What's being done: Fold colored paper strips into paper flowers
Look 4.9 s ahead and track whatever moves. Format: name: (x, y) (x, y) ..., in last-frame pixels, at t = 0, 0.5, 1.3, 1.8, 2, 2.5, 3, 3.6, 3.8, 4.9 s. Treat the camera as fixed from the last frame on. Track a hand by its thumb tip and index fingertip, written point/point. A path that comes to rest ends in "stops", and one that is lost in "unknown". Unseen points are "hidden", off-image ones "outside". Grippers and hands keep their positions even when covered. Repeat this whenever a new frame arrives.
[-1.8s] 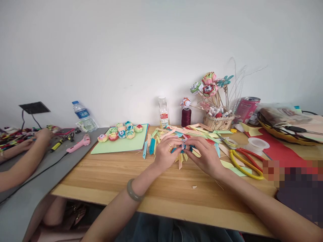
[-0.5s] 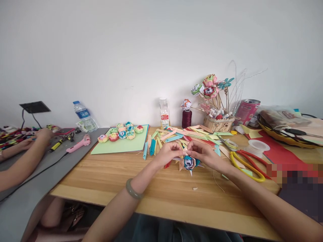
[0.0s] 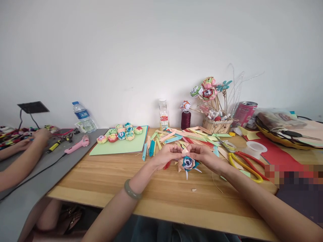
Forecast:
blue, white and pink paper flower: (188, 162) (183, 160) (184, 160) (185, 162) (184, 159) (182, 143) (181, 143) (180, 143) (180, 144) (183, 156)
left hand: (188, 157)/(184, 154) (186, 154)/(182, 151) (187, 155)/(181, 153) (182, 153)/(184, 153) (182, 149)/(184, 144) (179, 145)/(179, 146) (178, 144)/(176, 146) (178, 143)/(175, 145) (179, 144)/(176, 146) (179, 147)/(181, 147)
right hand: (185, 154)/(188, 155) (184, 154)/(185, 153) (182, 154)/(186, 155) (188, 155)/(186, 156) (190, 154)/(188, 157) (188, 145)/(187, 149) (184, 147)/(188, 153) (185, 148)/(187, 146) (183, 150)/(182, 146) (185, 147)/(185, 149)

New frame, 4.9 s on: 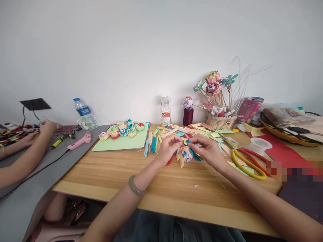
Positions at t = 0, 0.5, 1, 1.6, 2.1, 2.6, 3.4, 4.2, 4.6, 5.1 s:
blue, white and pink paper flower: (186, 152) (187, 154) (187, 157) (185, 157) (188, 153) (184, 144) (181, 143) (177, 139) (186, 149) (190, 153)
left hand: (182, 143)/(184, 143) (187, 146)/(185, 146) (188, 149)/(184, 147) (186, 150)/(181, 148) (189, 151)/(192, 144) (185, 149)/(187, 135) (191, 151)/(181, 140) (187, 149)/(179, 136) (191, 161)/(191, 148) (177, 139)/(185, 136)
right hand: (188, 143)/(188, 146) (188, 144)/(190, 148) (187, 148)/(191, 149) (186, 150)/(189, 150) (195, 147)/(192, 149) (191, 138)/(192, 146) (186, 143)/(191, 150) (187, 151)/(180, 144) (191, 138)/(188, 137) (190, 141)/(192, 143)

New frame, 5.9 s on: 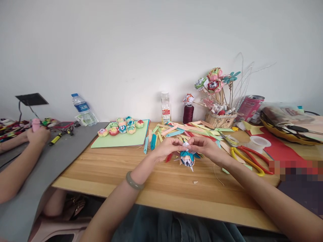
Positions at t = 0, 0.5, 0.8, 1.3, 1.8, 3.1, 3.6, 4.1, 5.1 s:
blue, white and pink paper flower: (187, 157) (186, 155) (185, 155) (184, 157) (187, 154) (181, 142) (181, 141) (184, 146) (185, 151)
left hand: (190, 150)/(186, 149) (188, 148)/(184, 146) (187, 149)/(183, 146) (185, 149)/(181, 148) (188, 145)/(185, 147) (188, 146)/(182, 138) (188, 148)/(182, 134) (194, 160)/(192, 140) (185, 142)/(185, 144)
right hand: (186, 147)/(189, 149) (185, 147)/(188, 147) (185, 149)/(187, 148) (183, 150)/(187, 151) (188, 146)/(189, 148) (186, 143)/(189, 150) (193, 140)/(189, 134) (191, 139)/(187, 131) (187, 143)/(188, 146)

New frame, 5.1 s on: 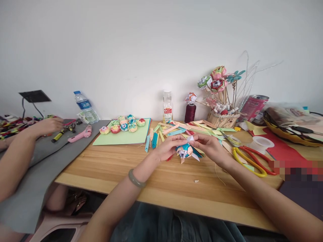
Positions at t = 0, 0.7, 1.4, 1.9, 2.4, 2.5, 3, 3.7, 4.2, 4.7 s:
blue, white and pink paper flower: (187, 150) (187, 152) (188, 154) (187, 155) (188, 153) (188, 154) (189, 150) (186, 144) stops
left hand: (187, 140)/(187, 143) (188, 145)/(185, 143) (189, 147)/(186, 143) (189, 147)/(185, 144) (189, 146)/(183, 144) (189, 146)/(183, 144) (192, 143)/(195, 142) (188, 152)/(187, 139) (187, 148)/(185, 139) (196, 152)/(183, 134)

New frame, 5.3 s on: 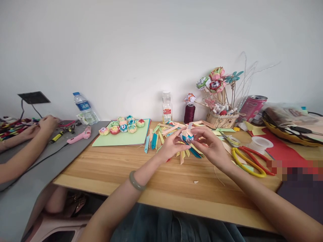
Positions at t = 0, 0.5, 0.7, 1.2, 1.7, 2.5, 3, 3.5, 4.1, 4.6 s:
blue, white and pink paper flower: (187, 136) (186, 139) (186, 140) (186, 139) (187, 149) (193, 157) (190, 155) (190, 154) (188, 155) (187, 152)
left hand: (191, 145)/(188, 128) (187, 142)/(187, 131) (187, 145)/(190, 132) (190, 144)/(189, 134) (187, 143)/(190, 143) (190, 147)/(189, 146) (189, 144)/(186, 145) (188, 146)/(185, 144) (187, 148)/(184, 145) (186, 143)/(187, 141)
right hand: (192, 140)/(190, 133) (191, 141)/(188, 132) (191, 142)/(188, 139) (195, 143)/(193, 144) (192, 146)/(192, 147) (192, 144)/(194, 146) (189, 147)/(192, 146) (188, 146)/(193, 146) (186, 148)/(192, 148) (192, 144)/(192, 147)

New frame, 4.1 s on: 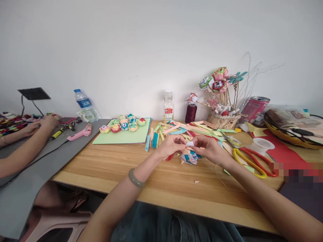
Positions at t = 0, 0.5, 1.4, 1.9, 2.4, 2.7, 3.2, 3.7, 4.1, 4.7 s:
blue, white and pink paper flower: (190, 155) (189, 152) (185, 142) (184, 141) (185, 138) (193, 144) (192, 154) (189, 151) stops
left hand: (188, 147)/(186, 145) (188, 143)/(188, 141) (189, 149)/(187, 139) (189, 149)/(187, 138) (190, 147)/(188, 134) (189, 146)/(193, 140) (192, 147)/(195, 145) (191, 145)/(192, 145) (191, 145)/(190, 145) (189, 144)/(187, 144)
right hand: (188, 148)/(193, 148) (194, 144)/(193, 147) (191, 142)/(193, 149) (189, 143)/(193, 150) (199, 146)/(190, 140) (198, 133)/(193, 132) (191, 140)/(190, 136) (189, 141)/(189, 142) (189, 141)/(192, 145) (190, 142)/(193, 145)

